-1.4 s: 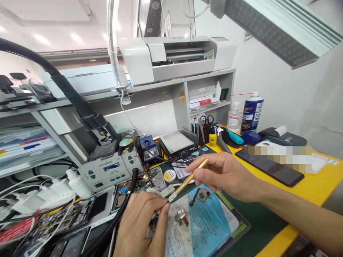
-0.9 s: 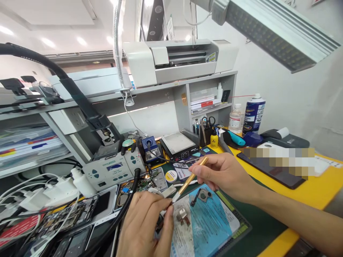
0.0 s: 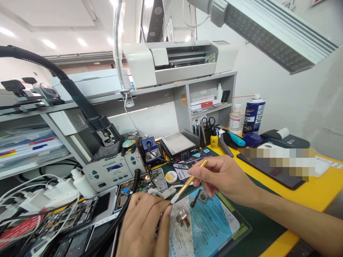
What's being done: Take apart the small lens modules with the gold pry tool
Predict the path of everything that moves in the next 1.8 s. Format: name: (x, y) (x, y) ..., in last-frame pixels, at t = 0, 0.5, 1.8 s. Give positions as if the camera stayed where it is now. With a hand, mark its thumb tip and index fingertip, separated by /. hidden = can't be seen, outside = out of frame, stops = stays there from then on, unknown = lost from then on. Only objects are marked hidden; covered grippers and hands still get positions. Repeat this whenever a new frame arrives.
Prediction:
left hand: (165, 209)/(174, 211) (163, 207)/(170, 206) (154, 209)/(166, 214)
right hand: (190, 171)/(191, 180) (195, 171)/(190, 180) (191, 170)/(198, 187)

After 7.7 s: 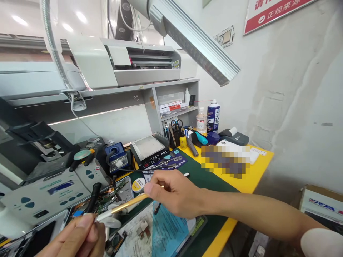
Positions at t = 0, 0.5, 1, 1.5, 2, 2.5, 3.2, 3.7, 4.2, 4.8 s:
gold pry tool: (129, 203) (130, 204) (140, 192) (164, 163) (154, 177) (120, 198) (120, 198) (122, 194) (118, 192) (117, 185)
right hand: (143, 195)/(155, 201) (141, 204)/(139, 206) (144, 189)/(143, 192) (155, 159)/(157, 176) (145, 199)/(153, 203) (120, 216)/(125, 205) (126, 219)/(130, 206) (126, 217)/(131, 204) (117, 210)/(124, 200) (118, 211)/(124, 201)

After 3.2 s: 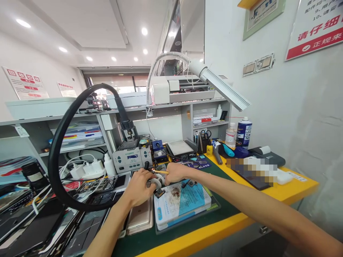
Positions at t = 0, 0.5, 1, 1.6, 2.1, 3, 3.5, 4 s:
gold pry tool: (161, 172) (164, 169) (162, 167) (162, 163) stops
right hand: (164, 185)/(166, 180) (165, 182)/(167, 178) (162, 176)/(164, 173) (162, 176)/(164, 174) (160, 177)/(162, 175) (159, 178)/(161, 175) (159, 176)/(162, 175) (158, 176)/(164, 177)

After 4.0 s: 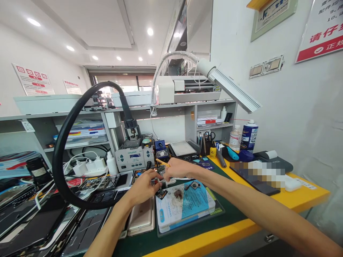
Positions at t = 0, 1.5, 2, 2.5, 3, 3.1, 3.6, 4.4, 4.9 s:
gold pry tool: (163, 163) (166, 166) (166, 164) (166, 164) (168, 163) (168, 162) (170, 161) stops
right hand: (161, 176)/(167, 178) (169, 184)/(174, 179) (170, 182)/(175, 176) (170, 181)/(176, 175) (172, 181)/(177, 173) (172, 181)/(177, 173) (171, 180)/(179, 172) (173, 179)/(179, 172) (173, 174)/(178, 171)

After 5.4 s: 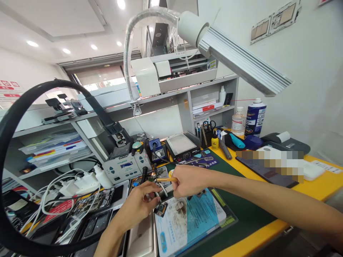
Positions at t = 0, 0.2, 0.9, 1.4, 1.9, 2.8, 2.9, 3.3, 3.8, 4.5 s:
gold pry tool: (167, 180) (170, 181) (194, 171) (193, 171) (194, 172) (195, 171) (195, 170) (194, 179) stops
left hand: (159, 197)/(165, 193) (160, 196)/(165, 193) (160, 196)/(163, 192) (161, 194)/(160, 190) (160, 193)/(159, 189) (158, 214)/(160, 208) (158, 213)/(162, 208) (158, 212)/(165, 210) stops
right hand: (182, 194)/(184, 193) (182, 197)/(187, 195) (194, 190)/(199, 194) (193, 190)/(198, 193) (193, 190)/(198, 192) (188, 186)/(196, 192) (189, 186)/(196, 191) (203, 196)/(201, 186) (205, 197)/(206, 186) (206, 194)/(208, 183)

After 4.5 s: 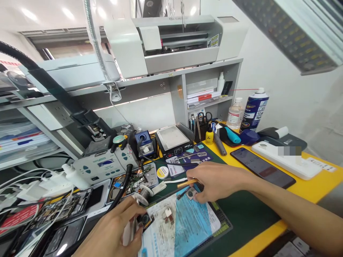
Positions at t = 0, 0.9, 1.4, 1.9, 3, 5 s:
gold pry tool: (189, 183) (190, 175) (190, 157) (189, 156) (190, 172) (207, 145)
left hand: (140, 226)/(148, 219) (137, 227)/(144, 221) (133, 228)/(143, 220) (132, 231)/(142, 221) (129, 232)/(142, 211) (126, 193)/(121, 214)
right hand: (199, 200)/(201, 187) (192, 198)/(197, 183) (174, 171)/(185, 176) (175, 168)/(184, 175) (197, 196)/(194, 184) (195, 136)/(198, 143)

